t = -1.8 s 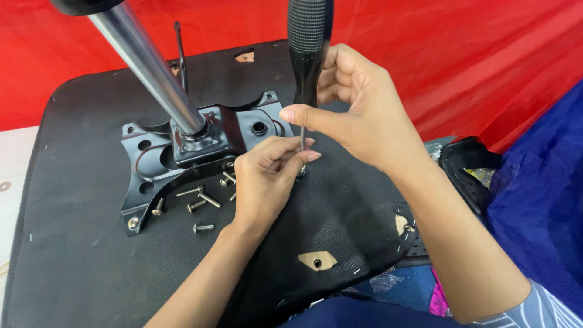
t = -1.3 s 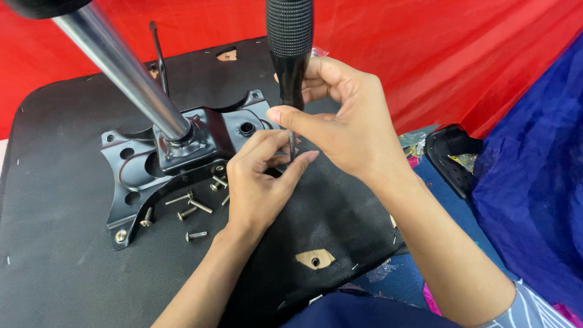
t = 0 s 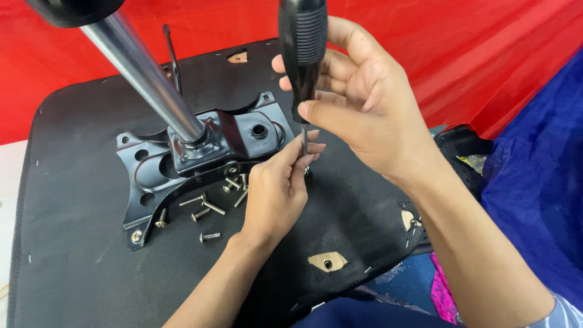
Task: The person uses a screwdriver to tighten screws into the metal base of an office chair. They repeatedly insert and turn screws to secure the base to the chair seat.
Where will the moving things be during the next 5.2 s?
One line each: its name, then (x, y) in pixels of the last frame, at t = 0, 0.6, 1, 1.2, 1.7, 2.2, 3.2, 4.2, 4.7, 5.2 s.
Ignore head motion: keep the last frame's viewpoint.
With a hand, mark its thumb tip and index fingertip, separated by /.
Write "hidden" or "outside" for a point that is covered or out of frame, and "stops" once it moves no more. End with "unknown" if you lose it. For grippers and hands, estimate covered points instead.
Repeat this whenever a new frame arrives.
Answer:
black-handled screwdriver: (303, 71) (317, 68) (313, 71) (316, 78) (294, 77) (313, 87) (293, 76) (301, 68) (320, 83) (306, 80)
left hand: (307, 154)/(314, 130) (313, 152)/(315, 142) (310, 157)/(315, 135) (312, 156)/(310, 141) (308, 156)/(305, 139) (297, 156)/(307, 139) (298, 155)/(304, 142) (301, 157)/(306, 139) (299, 164)/(311, 138) (293, 165)/(310, 136)
right hand: (312, 112)/(310, 35) (289, 115)/(293, 69) (295, 125)/(291, 85) (288, 129)/(296, 83) (276, 126)/(280, 80) (290, 134)/(272, 86) (270, 117)/(273, 82) (284, 121)/(275, 79) (284, 115)/(273, 57) (295, 123)/(272, 71)

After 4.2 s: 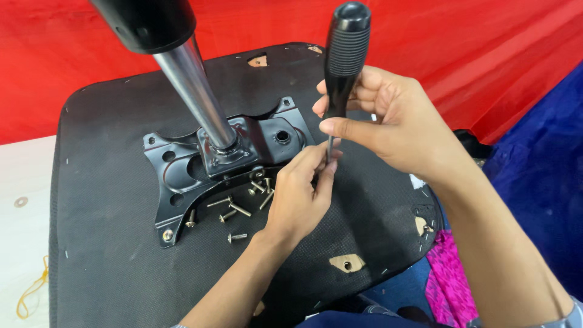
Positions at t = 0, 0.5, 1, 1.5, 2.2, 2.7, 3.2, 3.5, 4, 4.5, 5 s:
black-handled screwdriver: (341, 80) (358, 95) (345, 92) (320, 88) (332, 89) (342, 88) (329, 80) (343, 94) (341, 93) (340, 97) (355, 97)
right hand: (326, 130)/(319, 91) (327, 125)/(320, 71) (339, 133)/(317, 83) (303, 138)/(308, 95) (311, 133)/(326, 103) (325, 129)/(330, 79) (336, 129)/(327, 88) (325, 141)/(334, 121) (327, 134)/(323, 89) (331, 132)/(315, 93) (326, 131)/(321, 98)

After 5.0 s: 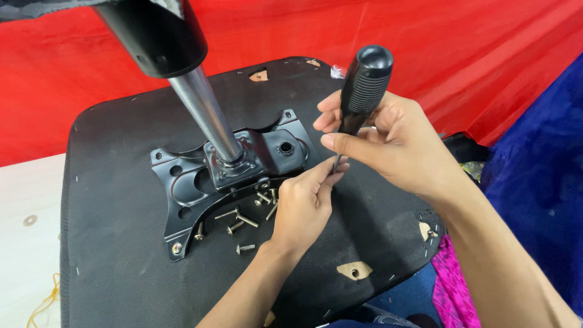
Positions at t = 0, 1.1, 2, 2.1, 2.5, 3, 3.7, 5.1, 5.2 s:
black-handled screwdriver: (358, 109) (345, 125) (338, 110) (334, 119) (282, 114) (338, 104) (349, 104) (351, 113) (340, 114)
left hand: (334, 172)/(341, 154) (328, 179)/(336, 168) (341, 172)/(340, 157) (340, 172)/(340, 162) (334, 165)/(335, 159) (334, 172)/(341, 152) (333, 173)/(336, 149) (344, 171)/(337, 162) (335, 174)/(334, 167)
right hand: (331, 143)/(326, 111) (342, 164)/(321, 131) (332, 149)/(327, 129) (325, 159)/(322, 136) (336, 144)/(319, 112) (336, 138)/(321, 95) (341, 142)/(326, 109) (328, 156)/(335, 131) (327, 156)/(323, 120)

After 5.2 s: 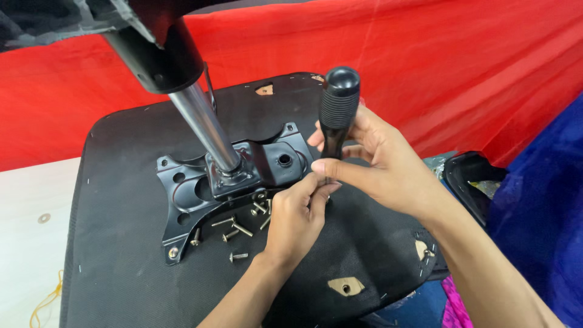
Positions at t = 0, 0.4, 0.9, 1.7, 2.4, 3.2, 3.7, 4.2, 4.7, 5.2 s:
black-handled screwdriver: (335, 128) (356, 127) (327, 120) (332, 117) (338, 125) (330, 127) (330, 119) (330, 120) (310, 125) (313, 129)
left hand: (331, 185)/(331, 179) (341, 189)/(330, 169) (332, 190)/(339, 175) (346, 186)/(338, 171) (344, 186)/(334, 179) (340, 190)/(335, 178) (331, 187)/(336, 180) (328, 186)/(334, 174) (334, 190)/(331, 188) (333, 191)/(336, 179)
right hand: (318, 167)/(316, 132) (326, 161)/(330, 140) (335, 166)/(319, 138) (326, 164)/(320, 138) (323, 174)/(323, 131) (320, 166)/(319, 144) (320, 165)/(316, 131) (320, 164)/(305, 116) (297, 169)/(308, 134) (312, 176)/(298, 138)

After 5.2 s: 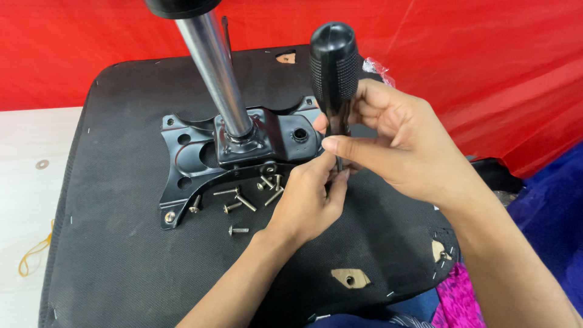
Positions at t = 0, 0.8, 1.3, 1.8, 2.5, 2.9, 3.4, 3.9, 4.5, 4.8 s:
black-handled screwdriver: (335, 98) (357, 86) (363, 91) (394, 94) (397, 81) (391, 84) (379, 80) (392, 89) (361, 92) (386, 84)
left hand: (347, 173)/(352, 160) (349, 174)/(351, 150) (344, 171)/(351, 160) (356, 171)/(355, 154) (369, 180)/(360, 134) (355, 169)/(361, 150) (368, 175)/(358, 157) (359, 165)/(363, 150) (359, 167)/(356, 155) (357, 161)/(367, 151)
right hand: (329, 148)/(318, 103) (342, 130)/(346, 90) (349, 143)/(338, 113) (348, 135)/(361, 127) (364, 134)/(373, 107) (372, 143)/(370, 97) (363, 136)/(363, 102) (369, 142)/(359, 103) (355, 151)/(363, 119) (372, 136)/(368, 68)

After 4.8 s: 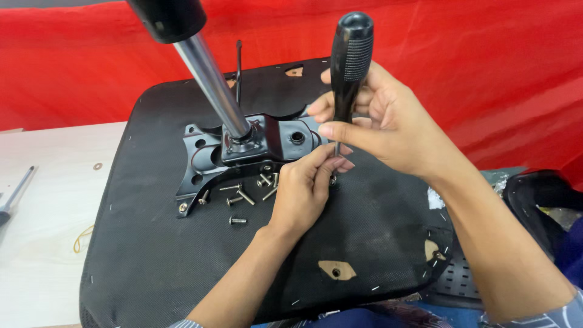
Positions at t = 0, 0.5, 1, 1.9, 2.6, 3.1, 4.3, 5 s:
left hand: (334, 157)/(344, 149) (343, 160)/(347, 154) (343, 159)/(345, 139) (345, 156)/(346, 140) (346, 154)/(347, 150) (353, 161)/(347, 142) (338, 159)/(349, 153) (330, 157)/(338, 142)
right hand: (325, 128)/(321, 73) (330, 118)/(336, 90) (330, 129)/(338, 87) (339, 130)/(338, 98) (328, 129)/(331, 112) (322, 131)/(336, 100) (322, 130)/(316, 92) (323, 133)/(317, 90)

